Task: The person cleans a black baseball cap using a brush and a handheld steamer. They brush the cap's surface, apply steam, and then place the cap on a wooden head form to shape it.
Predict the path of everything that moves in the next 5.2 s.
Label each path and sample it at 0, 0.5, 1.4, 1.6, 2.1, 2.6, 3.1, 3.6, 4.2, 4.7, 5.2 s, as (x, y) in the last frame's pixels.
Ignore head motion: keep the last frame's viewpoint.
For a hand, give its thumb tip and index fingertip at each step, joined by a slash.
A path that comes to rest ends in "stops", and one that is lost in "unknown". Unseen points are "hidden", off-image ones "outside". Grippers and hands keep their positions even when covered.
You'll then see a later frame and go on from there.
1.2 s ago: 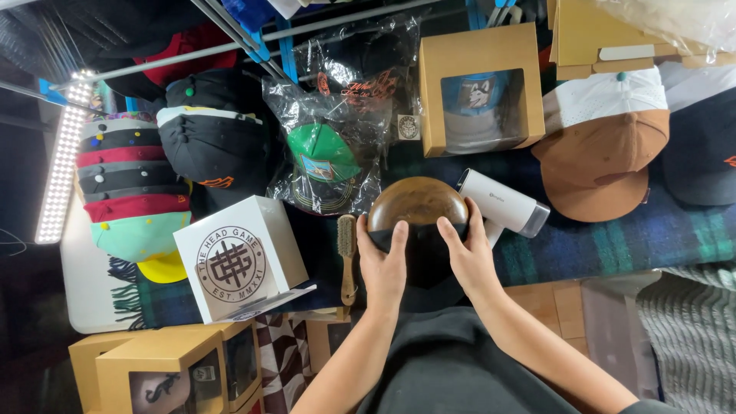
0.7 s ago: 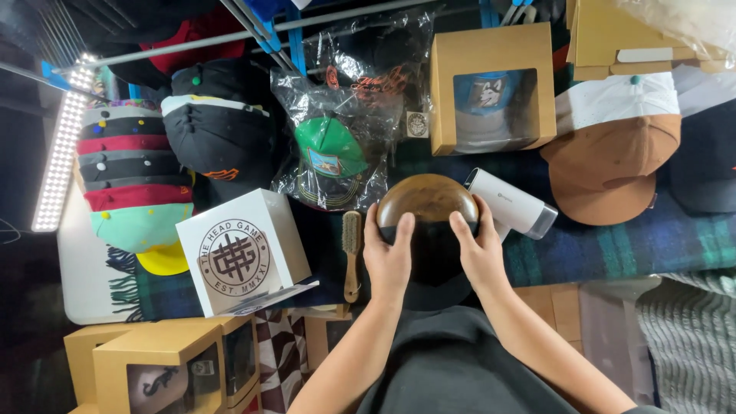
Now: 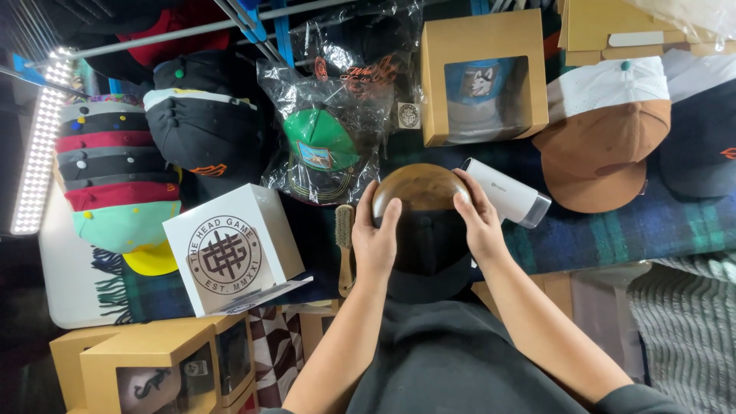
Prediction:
black baseball cap with orange script logo: (428, 253) (424, 241) (424, 249) (428, 270) (443, 270) (573, 166) (619, 193) (585, 170) stops
left hand: (398, 199)/(374, 182) (366, 195)/(385, 168) (349, 179)/(381, 171) (345, 202)/(368, 193) (393, 279)/(413, 264) (533, 235)/(546, 228) (566, 224)/(563, 216) (580, 215)/(536, 200) (575, 219)/(533, 204) (584, 218)/(542, 200) (585, 225)/(545, 205)
right hand: (454, 194)/(455, 170) (478, 186)/(443, 163) (484, 171)/(451, 166) (487, 187)/(465, 183) (509, 292)/(503, 254) (608, 206)/(635, 180) (663, 196)/(688, 169) (627, 165)/(640, 148) (625, 174)/(633, 158) (629, 177)/(639, 157) (622, 187)/(636, 170)

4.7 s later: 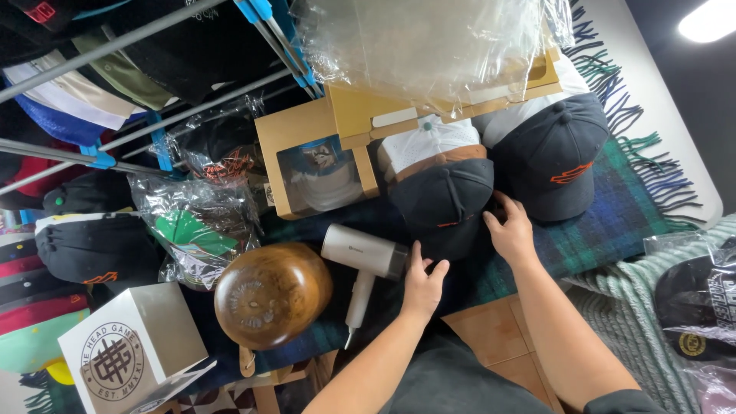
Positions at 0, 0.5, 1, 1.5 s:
left hand: (444, 263)/(416, 247) (444, 271)/(418, 252) (446, 267)/(427, 249) (446, 260)/(429, 238)
right hand: (488, 213)/(496, 192) (485, 223)/(498, 203) (487, 224)/(500, 208) (491, 225)/(500, 210)

